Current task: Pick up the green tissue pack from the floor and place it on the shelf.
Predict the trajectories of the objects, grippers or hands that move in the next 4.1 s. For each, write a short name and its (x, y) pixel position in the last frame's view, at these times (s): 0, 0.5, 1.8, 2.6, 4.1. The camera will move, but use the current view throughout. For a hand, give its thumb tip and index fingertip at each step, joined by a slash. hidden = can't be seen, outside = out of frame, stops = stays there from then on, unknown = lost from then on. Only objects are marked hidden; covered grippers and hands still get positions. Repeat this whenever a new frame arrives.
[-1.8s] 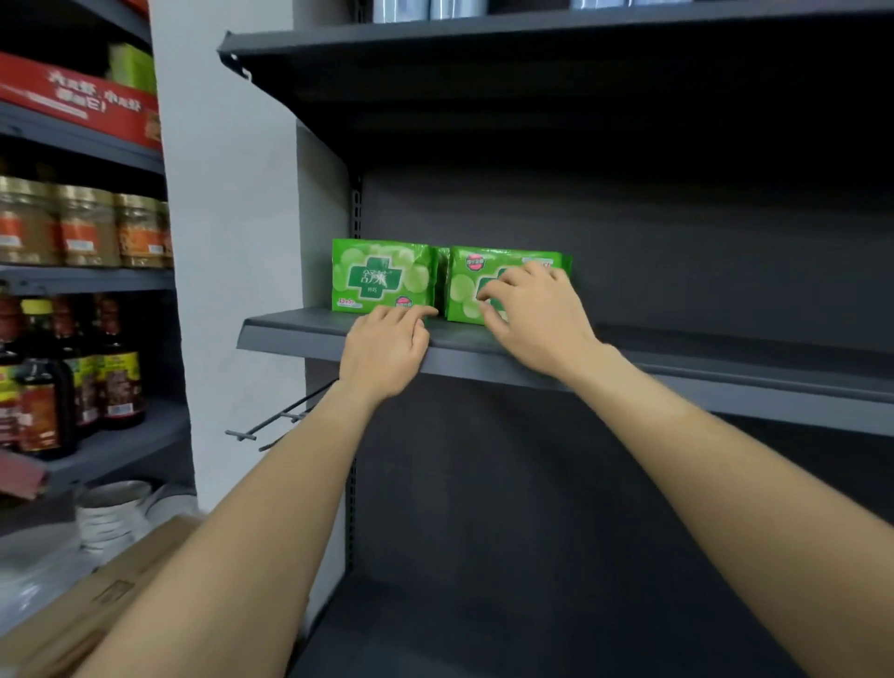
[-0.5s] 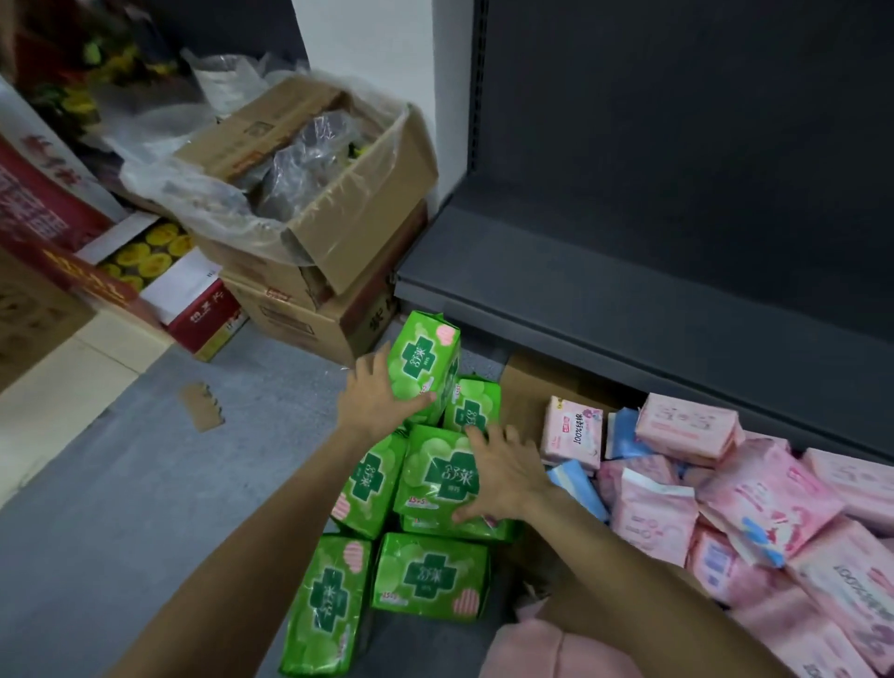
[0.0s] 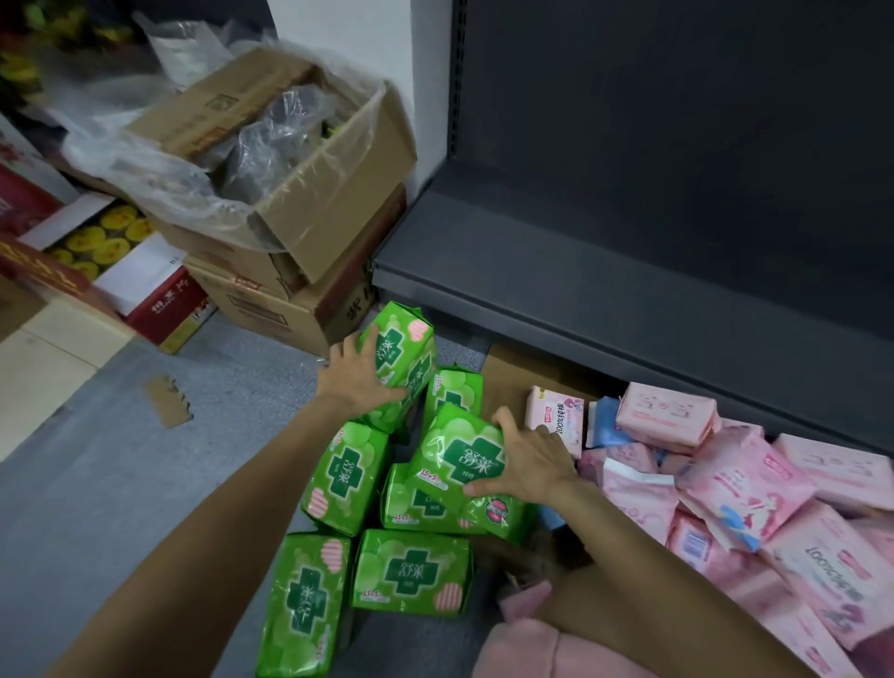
green tissue pack: (397, 361) (386, 372) hidden outside outside
left hand: (408, 390)/(372, 322) (394, 395)/(355, 330) unknown

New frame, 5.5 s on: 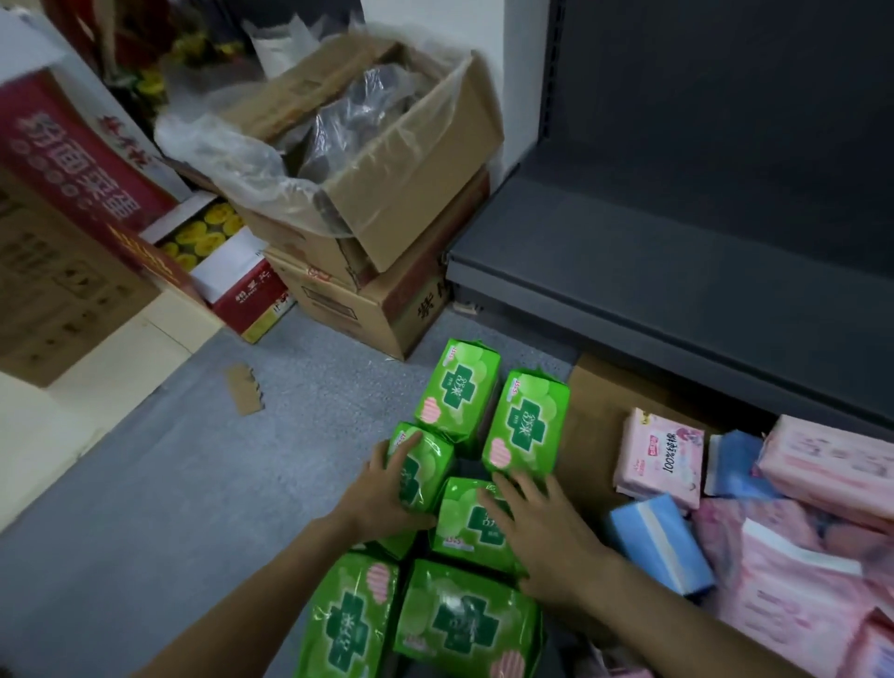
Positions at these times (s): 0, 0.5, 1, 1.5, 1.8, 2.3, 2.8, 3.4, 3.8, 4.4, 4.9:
green tissue pack: (415, 478) (432, 455) (423, 432) outside hidden hidden hidden hidden hidden hidden hidden
green tissue pack: (481, 524) (534, 455) (547, 446) (832, 63) hidden hidden hidden hidden hidden hidden hidden
left hand: (436, 524)/(419, 429) (449, 492)/(436, 408) (441, 449)/(432, 370) (558, 31)/outside unknown
right hand: (511, 569)/(478, 478) (553, 473)/(533, 407) (565, 459)/(569, 388) outside unknown

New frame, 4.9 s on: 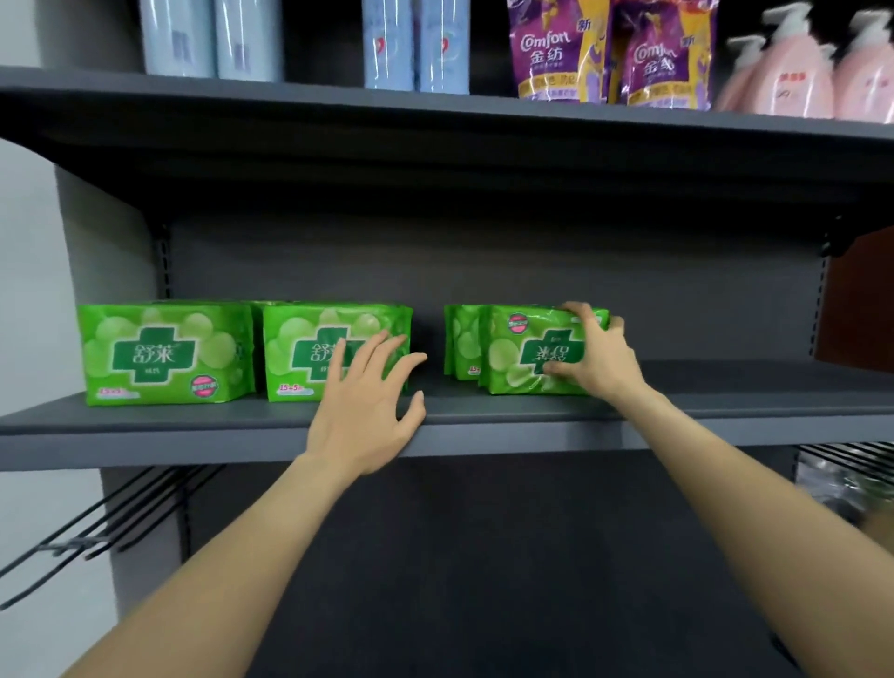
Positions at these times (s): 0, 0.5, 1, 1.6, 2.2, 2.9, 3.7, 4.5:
green tissue pack: (542, 350) (485, 341) (480, 343) hidden hidden hidden (485, 308) (485, 308)
green tissue pack: hidden hidden hidden hidden hidden outside outside (486, 276)
green tissue pack: hidden hidden hidden hidden hidden outside (545, 672) (495, 329)
left hand: (418, 390)/(418, 356) (410, 391)/(416, 360) (409, 388)/(410, 363) outside unknown
right hand: (543, 363)/(562, 307) (487, 355)/(500, 303) (481, 363)/(496, 317) outside unknown

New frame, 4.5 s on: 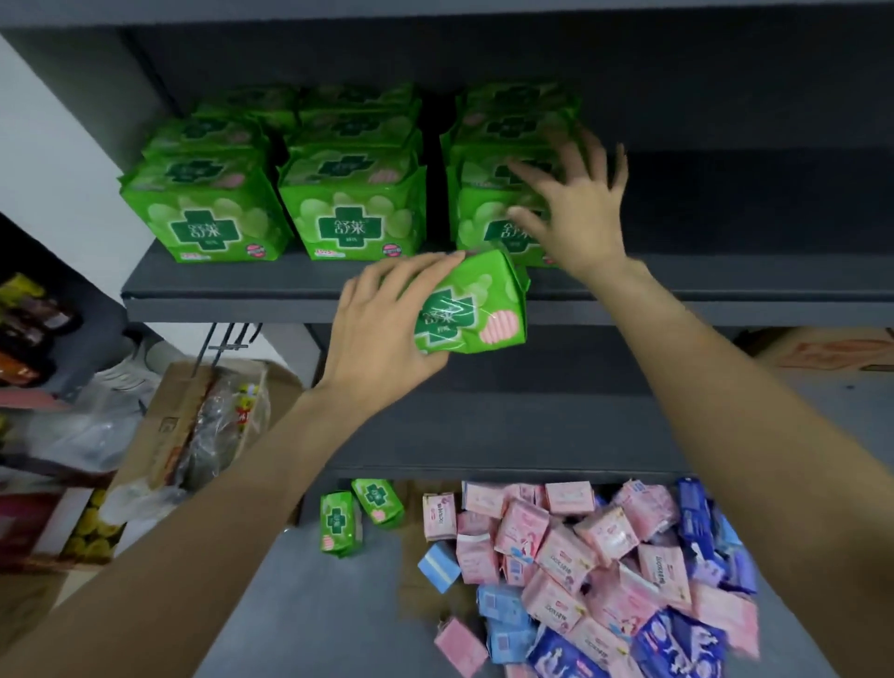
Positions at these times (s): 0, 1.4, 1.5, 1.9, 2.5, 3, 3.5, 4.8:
green tissue pack: (467, 305) (699, 245) (719, 200) (684, 208) (639, 148) (655, 128) stops
green tissue pack: (339, 521) (339, 521) (339, 521) (339, 521) (339, 521) (339, 521) (337, 519) (317, 539)
green tissue pack: (377, 500) (377, 500) (377, 500) (377, 500) (377, 500) (377, 500) (379, 497) (421, 541)
left hand: (443, 348)/(454, 250) (695, 249)/(650, 190) (689, 234)/(674, 155) (546, 243)/(554, 161) (522, 230)/(524, 149) (438, 421)/(441, 408) (326, 530)/(311, 507) (286, 599)/(276, 526)
right hand: (513, 208)/(518, 164) (727, 245)/(757, 231) (724, 240)/(773, 180) (678, 234)/(717, 176) (619, 185)/(634, 119) (488, 417)/(481, 387) (372, 524)/(371, 505) (361, 584)/(391, 513)

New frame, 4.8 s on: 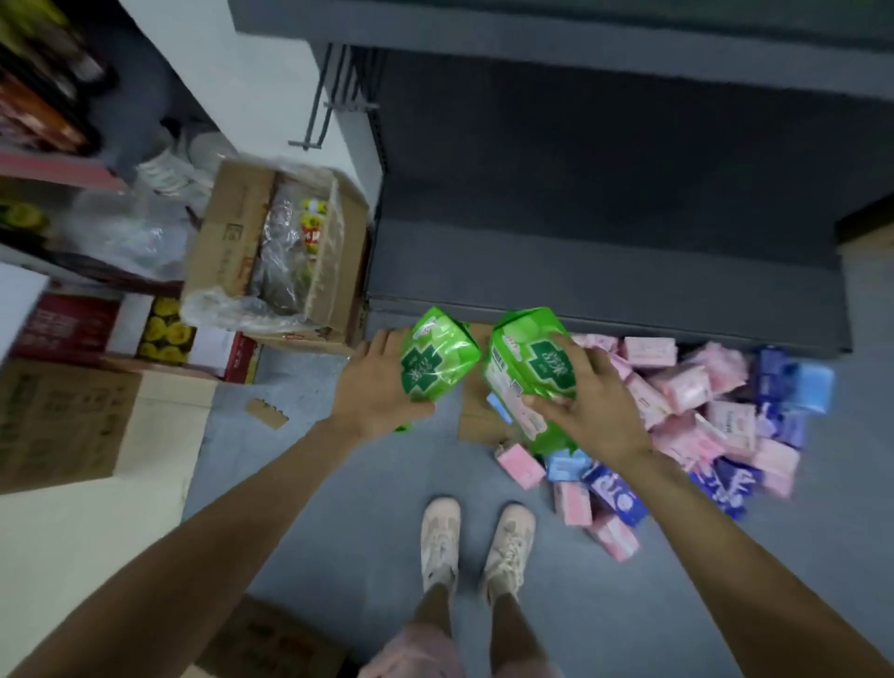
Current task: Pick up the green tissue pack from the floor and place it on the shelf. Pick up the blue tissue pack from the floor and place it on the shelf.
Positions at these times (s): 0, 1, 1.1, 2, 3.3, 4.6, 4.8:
green tissue pack: (434, 359) outside outside outside outside hidden hidden
green tissue pack: (534, 375) outside outside outside outside hidden hidden
left hand: (432, 408)/(411, 337) outside outside outside outside (749, 367)/(768, 355) (745, 437)/(746, 426)
right hand: (523, 400)/(552, 335) outside outside outside outside (838, 442)/(828, 421) (848, 529)/(833, 503)

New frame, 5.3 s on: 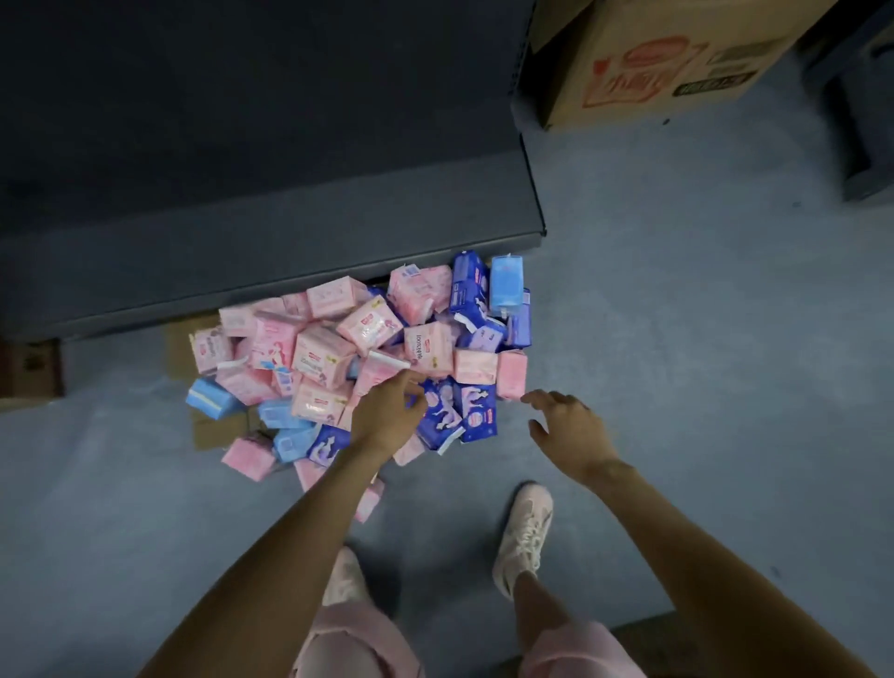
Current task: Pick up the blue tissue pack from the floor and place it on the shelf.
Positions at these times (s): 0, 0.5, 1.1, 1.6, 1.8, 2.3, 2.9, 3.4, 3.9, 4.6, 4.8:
light blue tissue pack: (506, 282) (506, 282) (509, 286) (505, 298) (470, 294) (298, 336) (279, 366) (326, 300) (462, 212) (479, 232) (483, 239)
light blue tissue pack: (212, 398) (212, 398) (212, 398) (212, 398) (212, 398) (229, 399) (226, 389) (247, 297) (397, 207) (414, 220) (409, 217)
left hand: (421, 395)/(422, 380) (467, 367)/(465, 352) (495, 307)/(484, 269) (474, 307)/(475, 277) (432, 317)/(430, 302) (249, 411)/(228, 394) (237, 412)/(191, 386) (269, 349)/(224, 310) (411, 226)/(404, 203) (423, 251)/(431, 210) (415, 245)/(422, 205)
right hand: (533, 418)/(524, 393) (557, 371)/(547, 353) (503, 285)/(524, 258) (496, 296)/(504, 264) (462, 295)/(470, 262) (297, 367)/(282, 312) (261, 377)/(235, 340) (307, 312)/(309, 250) (466, 232)/(466, 189) (477, 243)/(482, 194) (485, 252)/(452, 225)

